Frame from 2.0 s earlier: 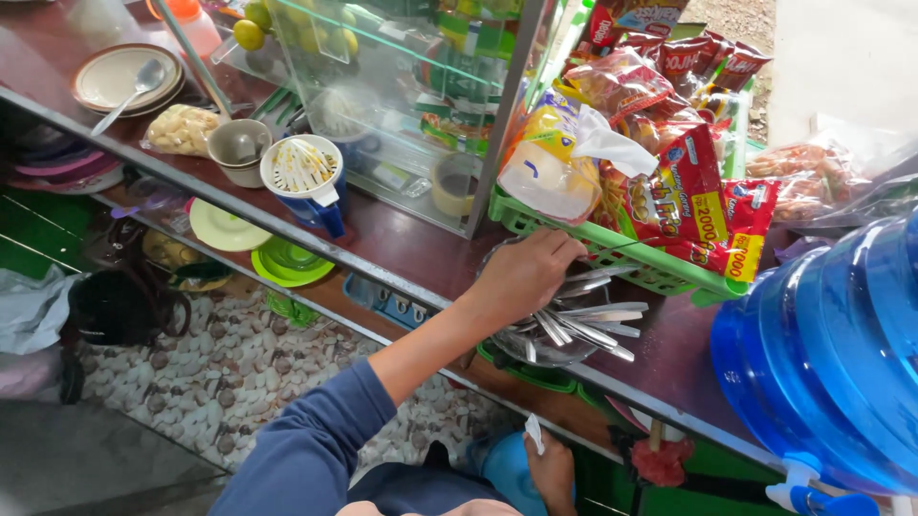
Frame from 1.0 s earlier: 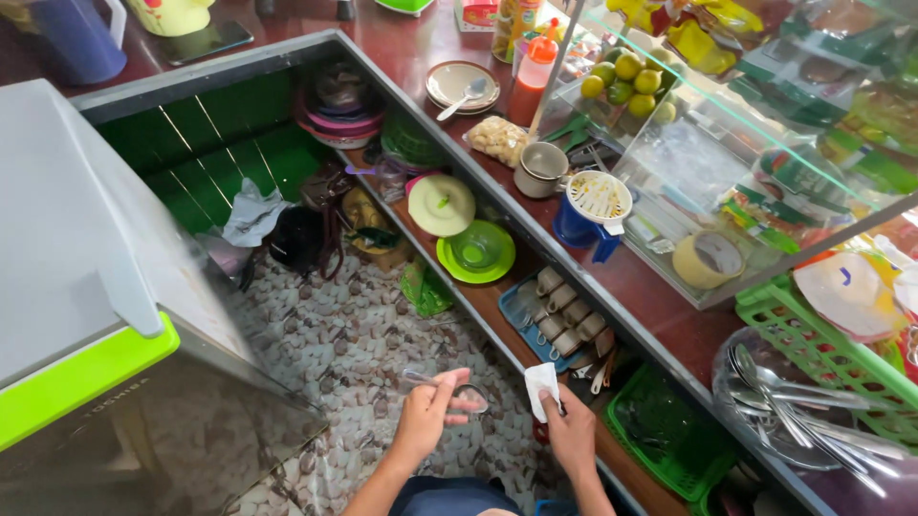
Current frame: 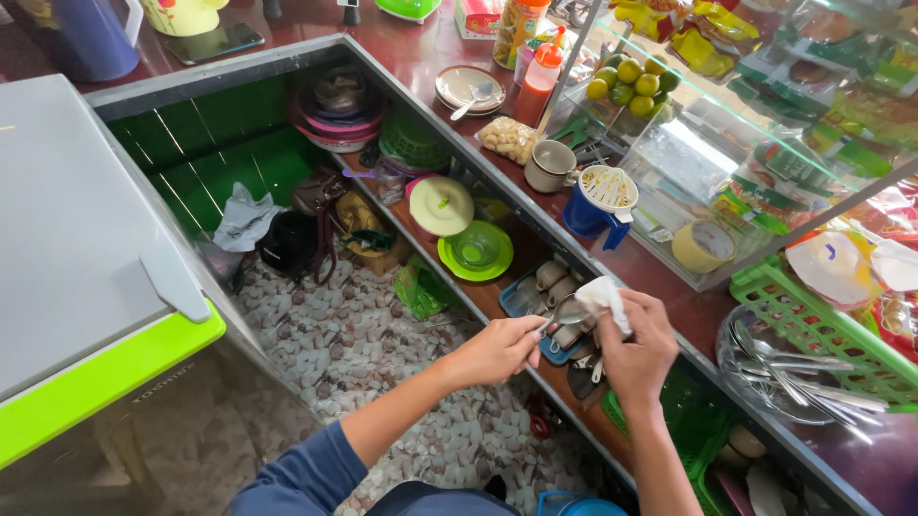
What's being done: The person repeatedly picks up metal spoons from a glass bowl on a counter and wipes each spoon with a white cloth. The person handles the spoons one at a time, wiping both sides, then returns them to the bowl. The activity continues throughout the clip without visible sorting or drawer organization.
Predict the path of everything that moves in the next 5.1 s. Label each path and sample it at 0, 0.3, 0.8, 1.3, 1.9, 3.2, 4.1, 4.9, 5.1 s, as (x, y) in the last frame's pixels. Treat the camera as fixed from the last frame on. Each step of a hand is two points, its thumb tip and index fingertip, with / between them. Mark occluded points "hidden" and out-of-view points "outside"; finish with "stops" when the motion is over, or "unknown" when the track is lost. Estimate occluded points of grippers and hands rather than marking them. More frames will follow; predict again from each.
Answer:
white tissue: (604, 298) (561, 312) (557, 305) (597, 289) (597, 286) (579, 325) (622, 315) (588, 350) (612, 348)
metal spoon: (552, 320) (563, 309) (555, 315) (557, 325) (560, 324) (584, 337) stops
left hand: (533, 334)/(552, 329) (552, 329)/(551, 350) (544, 335)/(546, 355) (542, 344)/(563, 337) (545, 340)/(566, 334) (565, 346)/(568, 375) (559, 345)/(555, 375) stops
right hand: (607, 308)/(606, 305) (580, 329)/(561, 304) (579, 316)/(560, 298) (613, 320)/(601, 285) (607, 316)/(602, 286) (590, 347)/(585, 324) (612, 336)/(619, 313) (585, 355)/(590, 333) (607, 345)/(610, 324)

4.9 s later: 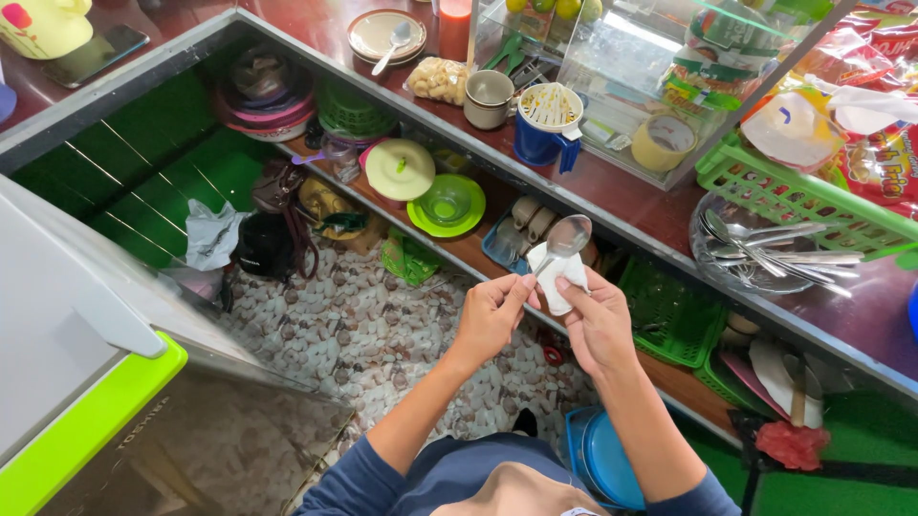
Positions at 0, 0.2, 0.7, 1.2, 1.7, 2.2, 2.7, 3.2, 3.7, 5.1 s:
white tissue: (558, 278) (580, 269) (552, 285) (546, 298) (526, 307) (528, 302) (560, 282) (572, 263) (571, 246) (546, 270)
metal spoon: (546, 261) (547, 263) (547, 267) (530, 310) (513, 287) (505, 272) (524, 286) (521, 271) (514, 261) (510, 269)
left hand: (528, 280)/(534, 309) (530, 283)/(535, 314) (534, 284)/(533, 317) (539, 268)/(536, 249) (519, 237)/(526, 224) (495, 228)/(510, 221) (534, 278)/(542, 267) (501, 263)/(526, 247) (483, 258)/(501, 235) (488, 261)/(509, 242)
right hand: (556, 284)/(555, 260) (574, 268)/(573, 246) (545, 279)/(542, 270) (527, 295)/(520, 300) (522, 310)/(511, 316) (523, 309)/(515, 320) (548, 278)/(542, 284) (572, 269)/(576, 241) (591, 267)/(578, 240) (574, 289)/(541, 261)

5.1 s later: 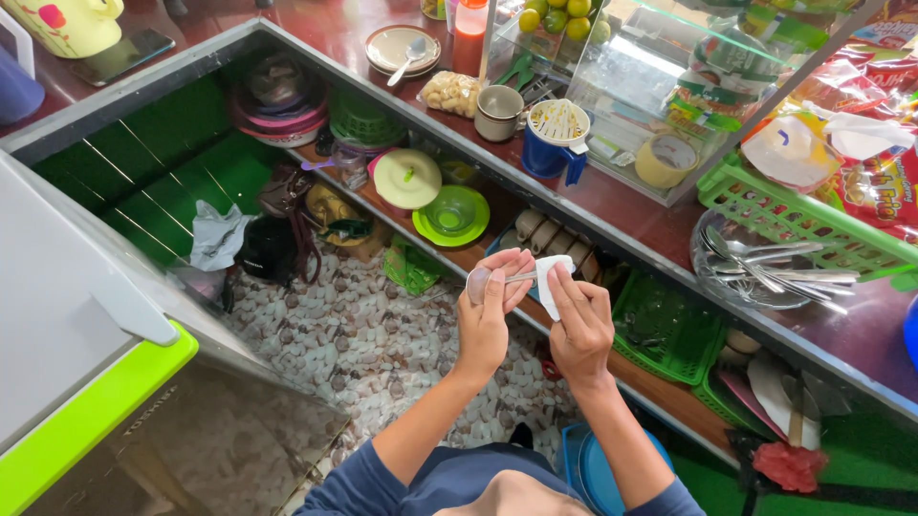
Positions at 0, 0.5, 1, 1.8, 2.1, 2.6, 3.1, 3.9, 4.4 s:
white tissue: (551, 281) (575, 276) (587, 282) (592, 347) (583, 369) (622, 398) (702, 386) hidden hidden
metal spoon: (516, 278) (523, 276) (514, 272) (552, 329) (550, 353) (567, 371) hidden hidden hidden
left hand: (495, 269)/(517, 253) (497, 268)/(517, 253) (490, 266)/(513, 252) (543, 336)/(554, 340) (551, 358)/(555, 370) (520, 371)/(518, 385) (493, 361)/(496, 364) (534, 354)/(535, 354) (564, 349)/(564, 349)
right hand: (578, 301)/(547, 271) (577, 287)/(578, 267) (590, 289)/(592, 274) (597, 337)/(582, 329) (555, 366)/(561, 357) (608, 385)/(607, 382) (694, 371)/(697, 370) (629, 383)/(635, 403) (605, 389)/(613, 403)

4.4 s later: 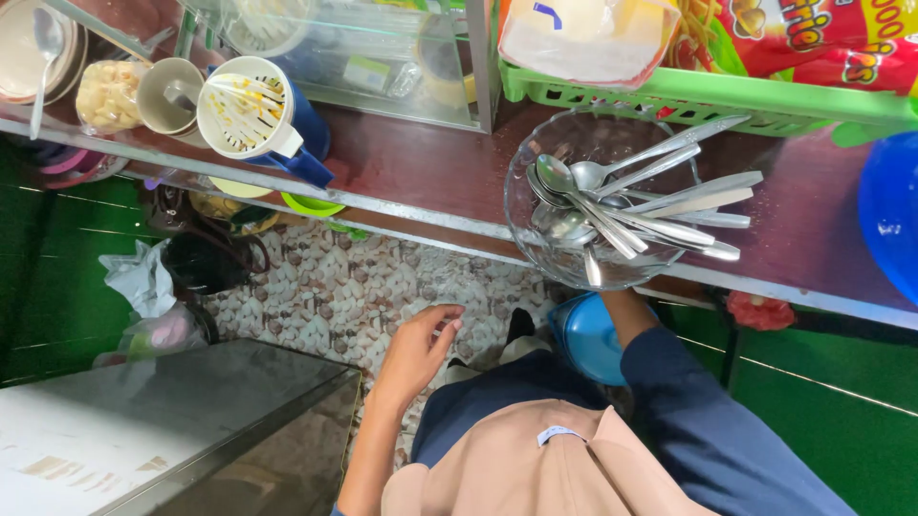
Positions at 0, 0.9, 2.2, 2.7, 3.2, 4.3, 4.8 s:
white tissue: hidden (632, 310) (595, 281) (407, 278) (246, 425) (356, 348) (405, 338)
metal spoon: hidden hidden (421, 225) (271, 323) (226, 366) (272, 379) (299, 381)
left hand: (453, 325)/(460, 313) (576, 169)/(573, 184) (433, 244)/(416, 222) (296, 327)/(282, 314) (246, 368)/(265, 366) (261, 385)/(272, 351) (284, 385)/(307, 354)
right hand: (567, 259)/(584, 263) (618, 309)/(622, 302) (593, 295)/(588, 272) (412, 287)/(398, 275) (268, 420)/(216, 400) (384, 351)/(345, 335) (399, 354)/(396, 323)

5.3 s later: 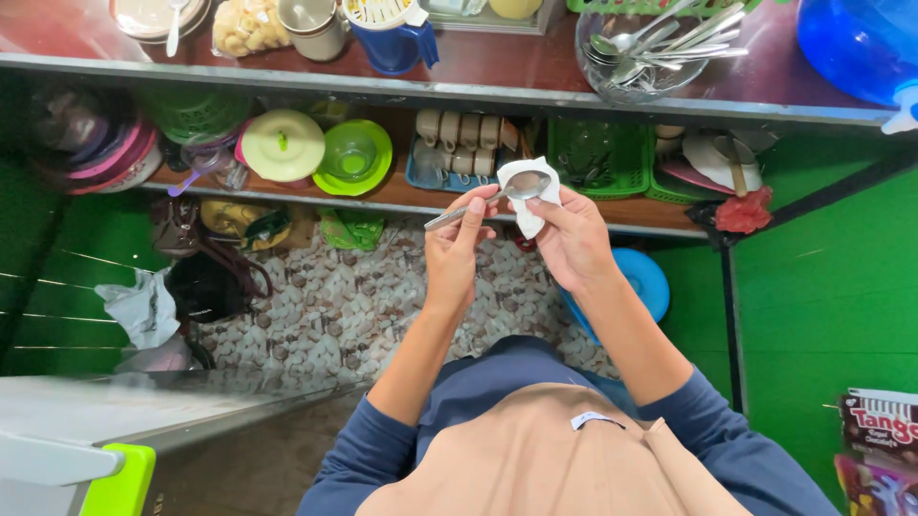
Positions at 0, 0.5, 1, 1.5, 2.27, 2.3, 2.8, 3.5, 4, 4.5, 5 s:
white tissue: (529, 193) (546, 204) (593, 196) (579, 214) (603, 185) (605, 184) (666, 173) (626, 192) stops
metal spoon: (488, 202) (529, 201) (586, 205) (590, 184) (579, 209) (581, 208) (599, 198) (598, 212) stops
left hand: (482, 199)/(491, 189) (528, 203)/(518, 192) (534, 207)/(534, 197) (567, 227)/(562, 211) (568, 231)/(564, 218) (568, 231)/(565, 218) (575, 226)/(572, 214) (587, 233)/(584, 218) (586, 234)/(583, 218) stops
right hand: (528, 201)/(524, 178) (549, 206)/(544, 191) (592, 190)/(586, 185) (613, 214)/(577, 196) (631, 183)/(598, 168) (634, 179)/(602, 165) (681, 168)/(662, 157) (644, 184)/(623, 183) (644, 183)/(618, 184) stops

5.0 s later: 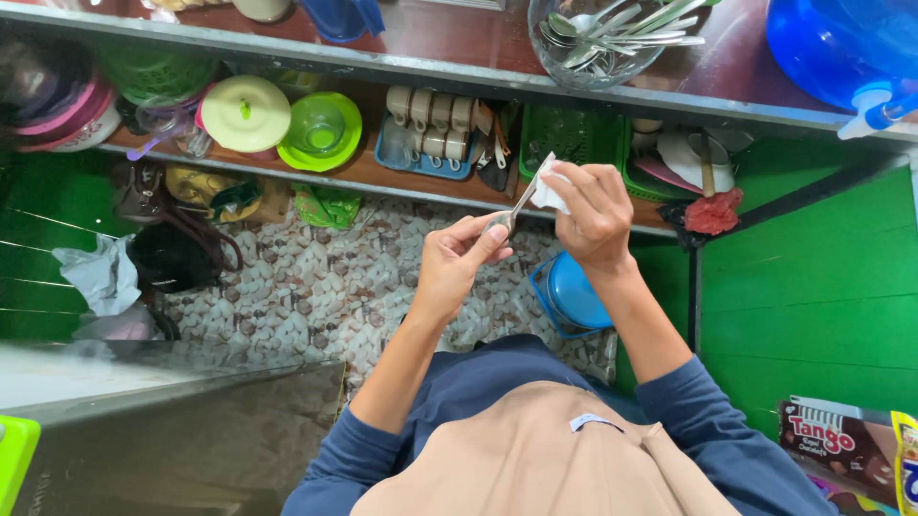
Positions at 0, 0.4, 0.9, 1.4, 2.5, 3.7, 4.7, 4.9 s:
white tissue: (548, 189) (590, 172) (551, 183) (539, 184) (549, 181) (459, 234) (558, 181) hidden
metal spoon: (524, 198) (532, 188) (525, 205) (512, 205) (504, 214) (430, 214) hidden hidden
left hand: (505, 227)/(507, 210) (506, 224)/(511, 222) (493, 225)/(509, 226) (483, 229)/(497, 228) (468, 244)/(479, 244) (437, 214)/(429, 209) (315, 152)/(326, 147) (326, 157)/(336, 152)
right hand: (569, 177)/(540, 177) (614, 164)/(584, 148) (575, 176)/(543, 167) (563, 175)/(533, 168) (548, 195)/(544, 194) (446, 243)/(444, 203) (551, 163)/(570, 170) (561, 188)/(563, 186)

